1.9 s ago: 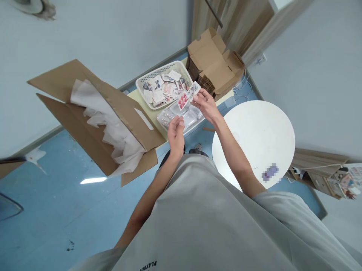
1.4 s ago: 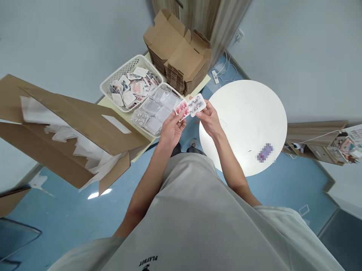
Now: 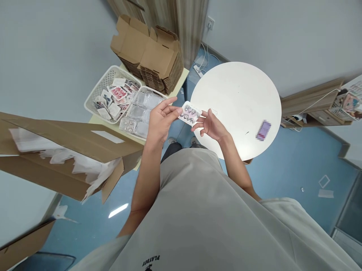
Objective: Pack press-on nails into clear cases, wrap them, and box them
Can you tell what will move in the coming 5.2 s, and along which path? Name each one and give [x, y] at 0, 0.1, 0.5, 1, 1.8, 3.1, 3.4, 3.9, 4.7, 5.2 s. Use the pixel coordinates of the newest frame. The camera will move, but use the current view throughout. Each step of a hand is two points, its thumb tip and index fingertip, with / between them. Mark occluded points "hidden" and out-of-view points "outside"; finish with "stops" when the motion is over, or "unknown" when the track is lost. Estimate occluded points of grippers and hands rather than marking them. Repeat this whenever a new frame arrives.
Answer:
card of lilac and black press-on nails: [189, 114] [193, 115] [209, 126] [214, 125] [219, 129] [222, 128] [221, 128] [225, 124] [220, 127] [217, 126]
left hand: [184, 108]/[177, 99] [187, 110]/[179, 102] [204, 123]/[197, 116] [210, 123]/[205, 127] [216, 130]/[210, 128] [219, 128]/[213, 123] [218, 127]/[213, 127] [222, 130]/[220, 126] [218, 128]/[215, 124] [212, 129]/[210, 126]
right hand: [203, 109]/[193, 117] [204, 117]/[199, 118] [217, 125]/[214, 127] [222, 125]/[219, 122] [222, 126]/[217, 126] [229, 127]/[226, 127] [231, 127]/[228, 125] [222, 132]/[220, 124] [225, 127]/[221, 123] [219, 129]/[219, 124]

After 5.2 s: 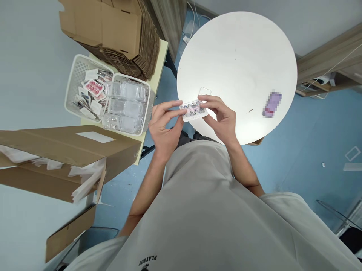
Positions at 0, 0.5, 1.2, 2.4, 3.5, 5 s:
card of lilac and black press-on nails: [193, 110] [193, 114] [191, 115] [200, 107] [201, 115] [204, 111]
small clear hinged plastic case: [204, 94] [204, 94] [204, 94] [202, 101] [203, 109] [204, 110]
left hand: [187, 114]/[186, 111] [182, 113]/[183, 106] [187, 105]/[187, 110] [198, 106]/[195, 102] [200, 106]/[199, 105] [204, 111]/[200, 118]
right hand: [196, 113]/[197, 107] [201, 106]/[198, 103] [192, 120]/[199, 122] [200, 111]/[202, 114] [205, 111]/[206, 107] [205, 112]/[206, 117]

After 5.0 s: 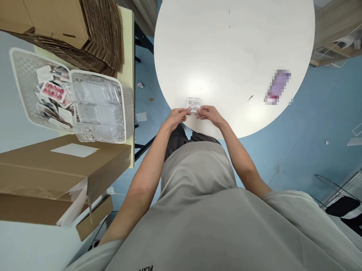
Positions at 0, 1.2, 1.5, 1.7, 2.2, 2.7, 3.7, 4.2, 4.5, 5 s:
card of lilac and black press-on nails: [193, 106] [180, 78] stops
small clear hinged plastic case: [193, 105] [180, 78] stops
long white foam wrapping sheet: hidden hidden hidden hidden hidden [67, 210] outside outside [134, 134] [213, 94]
left hand: [194, 106]/[190, 114] [142, 109]/[151, 116] [128, 118]/[142, 122] [102, 121]/[124, 123] outside [71, 215]/[70, 201] unknown
right hand: [194, 109]/[197, 112] [181, 82]/[186, 84] [185, 85]/[188, 86] [174, 87]/[177, 88] [14, 135]/[51, 121] outside/[5, 231] outside unknown

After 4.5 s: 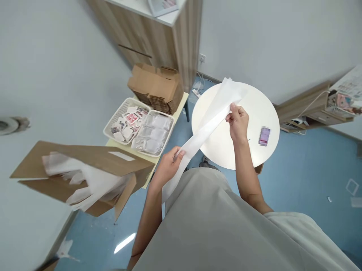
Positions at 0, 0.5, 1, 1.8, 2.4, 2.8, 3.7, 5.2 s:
card of lilac and black press-on nails: [206, 123] [206, 123] [206, 123] [206, 123] [206, 123] [206, 123] [207, 123] [222, 140]
small clear hinged plastic case: [206, 123] [206, 123] [206, 123] [206, 123] [206, 123] [206, 123] [207, 123] [221, 140]
long white foam wrapping sheet: [204, 132] [229, 130] [225, 119] [227, 122] [226, 124] [229, 123] [231, 126] [230, 126]
left hand: [185, 151]/[183, 158] [223, 140]/[222, 141] [219, 129]/[220, 127] [222, 135]/[220, 134] [221, 139]/[223, 138] [215, 132]/[216, 131] [208, 127]/[209, 121] [217, 145]/[221, 137]
right hand: [232, 100]/[232, 112] [246, 105]/[247, 110] [224, 121]/[229, 125] [231, 129]/[232, 128] [223, 135]/[223, 136] [236, 134]/[235, 136] [236, 140]/[237, 144] [237, 142]/[236, 145]

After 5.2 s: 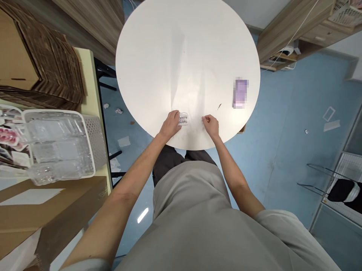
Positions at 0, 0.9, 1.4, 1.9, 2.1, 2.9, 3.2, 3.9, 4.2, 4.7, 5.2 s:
long white foam wrapping sheet: [188, 94] [178, 92] [179, 91] [180, 96] [181, 97] [180, 97] [179, 96] [179, 94] [181, 96] [182, 88] [181, 101]
left hand: [180, 126]/[182, 113] [173, 117]/[175, 118] [172, 117]/[173, 117] [172, 115]/[173, 124] [178, 116]/[177, 123] [174, 124]/[173, 121] [176, 121]/[182, 116] [177, 119]/[178, 116] [177, 112]/[176, 115] [180, 110]/[182, 101] [180, 124]/[184, 112]
right hand: [203, 116]/[203, 120] [174, 119]/[173, 122] [184, 118]/[187, 119] [181, 115]/[187, 121] [182, 116]/[187, 122] [194, 126]/[181, 119] [193, 125]/[182, 119] [184, 116]/[184, 116] [183, 107]/[188, 114] [184, 107]/[182, 105] [184, 123]/[183, 115]

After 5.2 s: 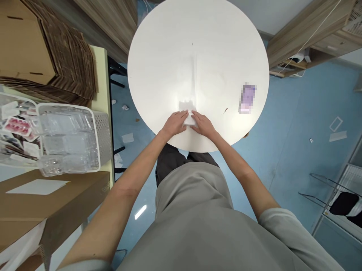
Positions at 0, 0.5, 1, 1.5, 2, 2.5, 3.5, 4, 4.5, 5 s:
long white foam wrapping sheet: [188, 103] [189, 100] [193, 97] [192, 103] [191, 104] [191, 102] [191, 117] [192, 113] [188, 112] [169, 94]
left hand: [186, 126]/[191, 114] [184, 113]/[184, 116] [188, 112]/[191, 100] [185, 118]/[190, 105] [187, 117]/[187, 113] [187, 107]/[186, 108] [189, 127]/[191, 121] [187, 112]/[187, 110] [189, 119]/[187, 116] [164, 100]/[163, 96]
right hand: [190, 125]/[189, 116] [191, 109]/[192, 110] [190, 104]/[189, 99] [189, 119]/[190, 106] [193, 116]/[193, 112] [194, 102]/[195, 102] [194, 128]/[193, 121] [195, 108]/[194, 105] [195, 112]/[194, 108] [175, 98]/[175, 95]

